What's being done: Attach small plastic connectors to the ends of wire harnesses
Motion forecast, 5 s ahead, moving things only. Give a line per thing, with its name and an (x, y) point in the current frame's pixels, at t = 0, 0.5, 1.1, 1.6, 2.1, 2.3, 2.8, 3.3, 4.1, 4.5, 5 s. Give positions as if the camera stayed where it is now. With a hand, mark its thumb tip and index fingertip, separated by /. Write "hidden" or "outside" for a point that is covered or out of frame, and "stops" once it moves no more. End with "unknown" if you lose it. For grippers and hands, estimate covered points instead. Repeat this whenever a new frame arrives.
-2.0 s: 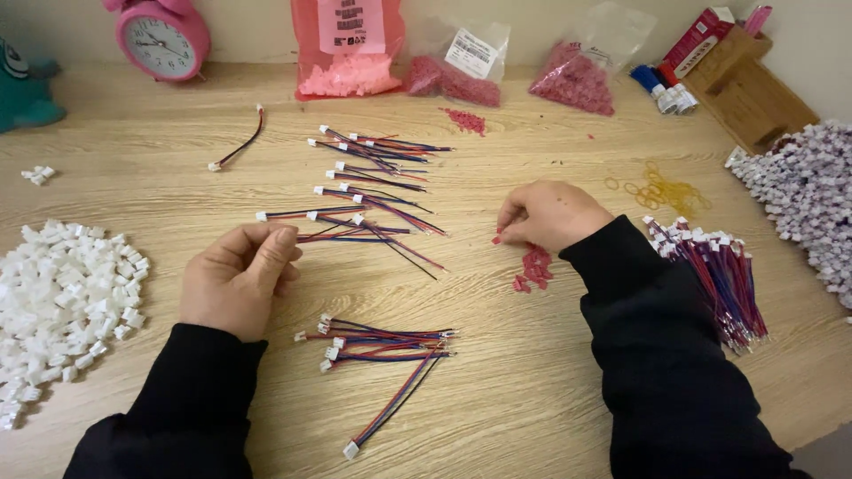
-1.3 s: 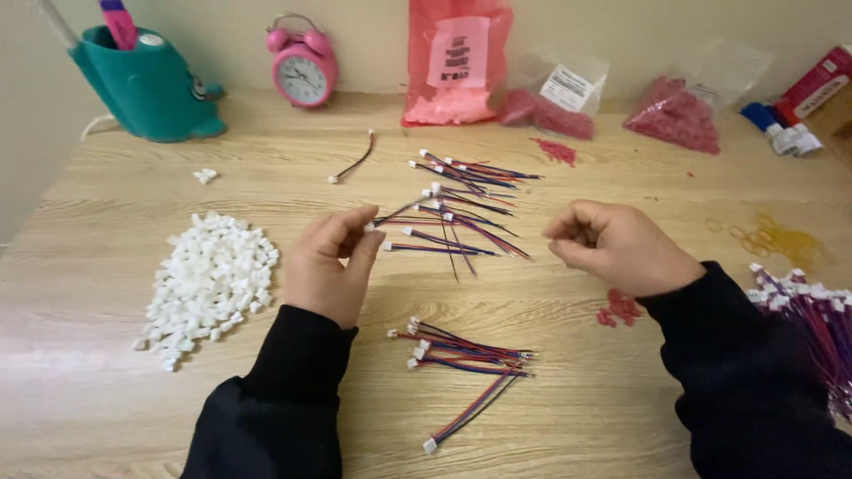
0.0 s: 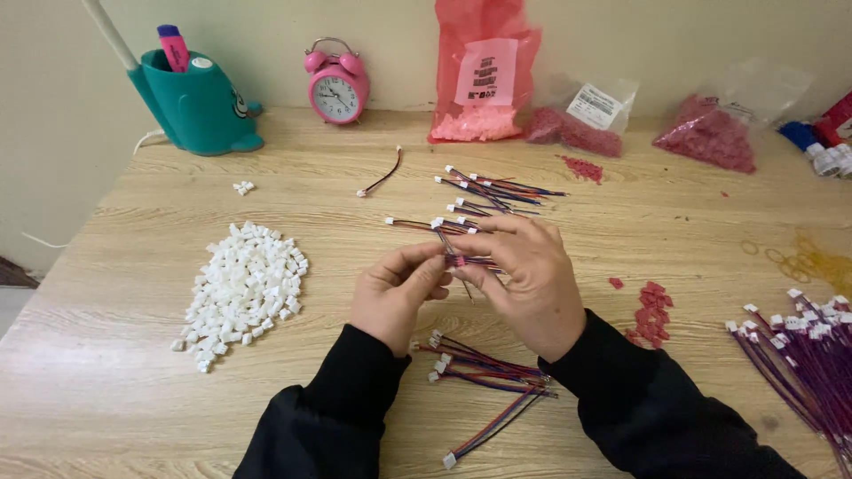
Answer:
wire harness with white plug: (479, 262) (481, 268) (481, 272) (479, 277) (471, 274) (477, 278) (480, 309) (483, 338) stops
wire harness with white plug: (451, 250) (451, 250) (451, 250) (451, 250) (451, 250) (451, 250) (451, 250) (449, 260) (475, 283) (479, 295) (476, 292)
left hand: (442, 260)/(441, 246) (449, 269)/(443, 248) (441, 268)/(442, 256) (444, 271)/(442, 257) (434, 271)/(431, 252) (440, 277)/(438, 255) (445, 291)/(444, 254) (416, 270)/(415, 256) (421, 266)/(425, 264) (432, 272)/(433, 269) (432, 268)/(433, 266)
right hand: (454, 263)/(451, 238) (453, 274)/(448, 252) (453, 275)/(450, 263) (450, 280)/(447, 267) (448, 277)/(439, 270) (449, 285)/(445, 278) (441, 297)/(442, 288) (469, 283)/(483, 281) (614, 261)/(617, 255) (606, 275)/(614, 272) (575, 266)/(567, 245)

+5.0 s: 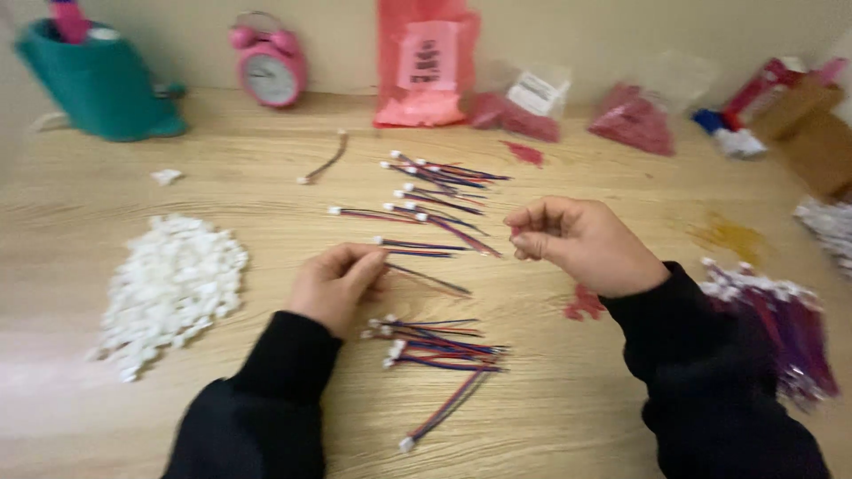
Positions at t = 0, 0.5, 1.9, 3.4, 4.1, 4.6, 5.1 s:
wire harness with white plug: (426, 277) (402, 258) (419, 259) (422, 258) (424, 256) (436, 322) (436, 322)
small red plastic clip: (515, 233) (387, 260) hidden hidden hidden hidden hidden
left hand: (380, 256)/(381, 254) (373, 247)/(369, 238) (377, 253)/(382, 264) (389, 262)/(388, 275) (383, 254)/(381, 266) (363, 264)/(352, 229) (360, 261)/(356, 252)
right hand: (518, 245)/(510, 226) (387, 274)/(377, 254) (384, 262)/(378, 253) (388, 271)/(390, 257) (390, 266)/(380, 252) (478, 217)/(470, 208) (563, 265)/(562, 252)

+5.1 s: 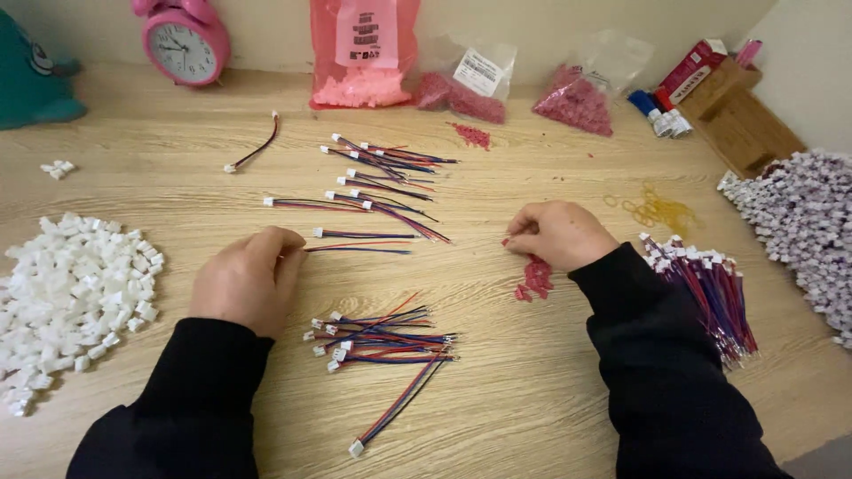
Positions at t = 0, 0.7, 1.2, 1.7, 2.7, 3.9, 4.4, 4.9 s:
wire harness with white plug: (355, 249) (379, 262) (350, 252) (363, 240) (363, 247) (370, 246) (366, 250) (369, 254)
small red plastic clip: (506, 242) hidden hidden (322, 243) (315, 250) hidden (319, 255) hidden
left hand: (298, 257)/(294, 247) (329, 254)/(335, 245) (327, 256)/(324, 241) (324, 245)/(321, 229) (319, 246)/(324, 259) (325, 253)/(328, 260) (318, 251)/(323, 258) (321, 262)/(323, 264)
right hand: (512, 247)/(511, 234) (457, 223)/(451, 212) (339, 247)/(328, 232) (328, 250)/(324, 238) (318, 253)/(314, 240) (323, 253)/(320, 245) (323, 249)/(316, 243) (326, 262)/(320, 252)

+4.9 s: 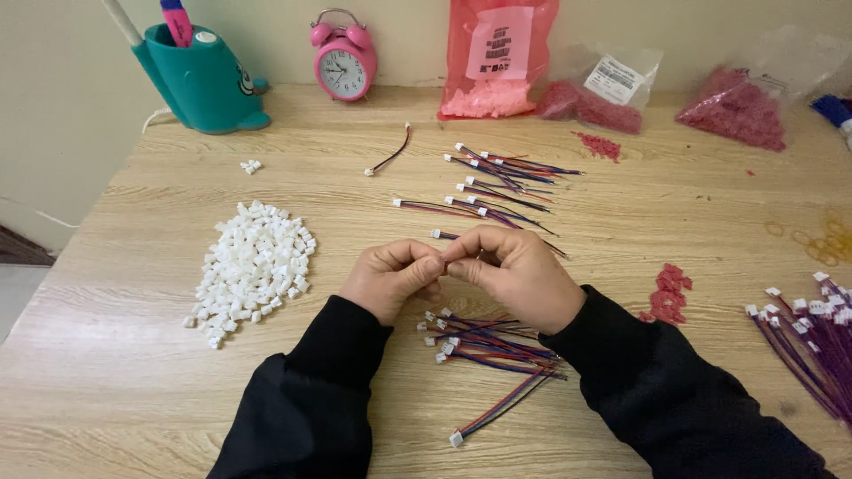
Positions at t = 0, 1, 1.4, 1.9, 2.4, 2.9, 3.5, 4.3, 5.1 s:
wire harness with white plug: (482, 259) (486, 260) (476, 271) (491, 313) stops
wire harness with white plug: (439, 209) (439, 209) (439, 209) (434, 214) (444, 224) (422, 210) (496, 253) (499, 261) (465, 245)
left hand: (438, 262)/(439, 264) (452, 268)/(451, 273) (402, 216)/(402, 207) (393, 214)/(387, 214) (404, 224)/(399, 195) (397, 219)/(392, 210) (459, 254)/(464, 245) (451, 255)/(455, 239) (442, 247)/(447, 232)
right hand: (447, 262)/(443, 253) (453, 267)/(451, 261) (454, 270)/(447, 272) (647, 233)/(646, 222) (652, 252)/(656, 255) (638, 267)/(653, 266) (654, 267)/(656, 259) (640, 270)/(634, 261) (467, 246)/(462, 237)

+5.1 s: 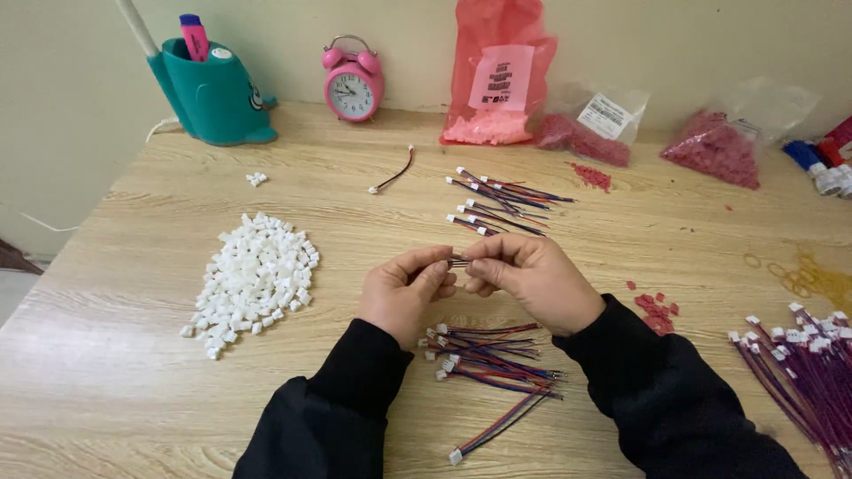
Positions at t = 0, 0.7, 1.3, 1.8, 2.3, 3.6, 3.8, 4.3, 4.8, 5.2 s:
wire harness with white plug: (465, 263) (469, 272) (463, 269) (488, 272) (485, 278) (487, 278) (488, 279) (484, 278) (505, 374) (505, 374)
small red plastic clip: hidden hidden (470, 259) (458, 270) (455, 274) hidden hidden hidden hidden hidden
left hand: (442, 264)/(447, 250) (444, 267)/(446, 257) (442, 266)/(441, 254) (448, 268)/(443, 249) (450, 266)/(452, 277) (456, 282)/(456, 289) (445, 284)/(446, 287) (446, 277)/(448, 285) (416, 257)/(419, 225) (437, 264)/(431, 256)
right hand: (469, 264)/(464, 255) (480, 252)/(475, 248) (468, 271)/(466, 253) (454, 274)/(451, 264) (456, 275)/(449, 269) (456, 283)/(458, 274) (453, 282)/(451, 275) (457, 272)/(453, 264) (480, 309)/(464, 304) (650, 269)/(653, 262)

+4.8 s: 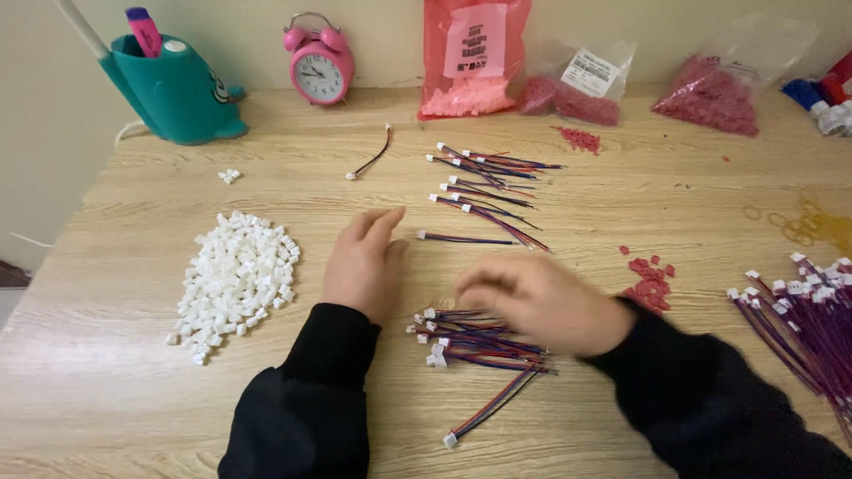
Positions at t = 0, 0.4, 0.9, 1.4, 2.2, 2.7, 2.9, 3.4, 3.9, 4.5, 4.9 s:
wire harness with white plug: (469, 239) (474, 239) (483, 267) (480, 278) (423, 246) (440, 247) (443, 242) (449, 246) (447, 251) (455, 255) (467, 256)
small red plastic clip: hidden hidden hidden hidden (442, 235) (422, 244) (426, 245) (429, 248) hidden hidden hidden
left hand: (400, 243)/(399, 209) (423, 247)/(417, 240) (428, 268)/(428, 256) (428, 257)/(427, 242) (417, 246)/(420, 233) (415, 247)/(415, 233) (418, 248)/(413, 230) (419, 247)/(420, 231) (422, 248)/(424, 264) (422, 263)/(420, 276) (431, 267)/(429, 278)
right hand: (463, 292)/(446, 289) (644, 233)/(648, 225) (617, 248)/(631, 254) (605, 236)/(611, 236) (441, 248)/(435, 228) (433, 251)/(420, 246) (431, 245)/(424, 239) (430, 251)/(415, 245) (429, 255)/(416, 241) (429, 268)/(419, 257) (431, 275)/(428, 266)

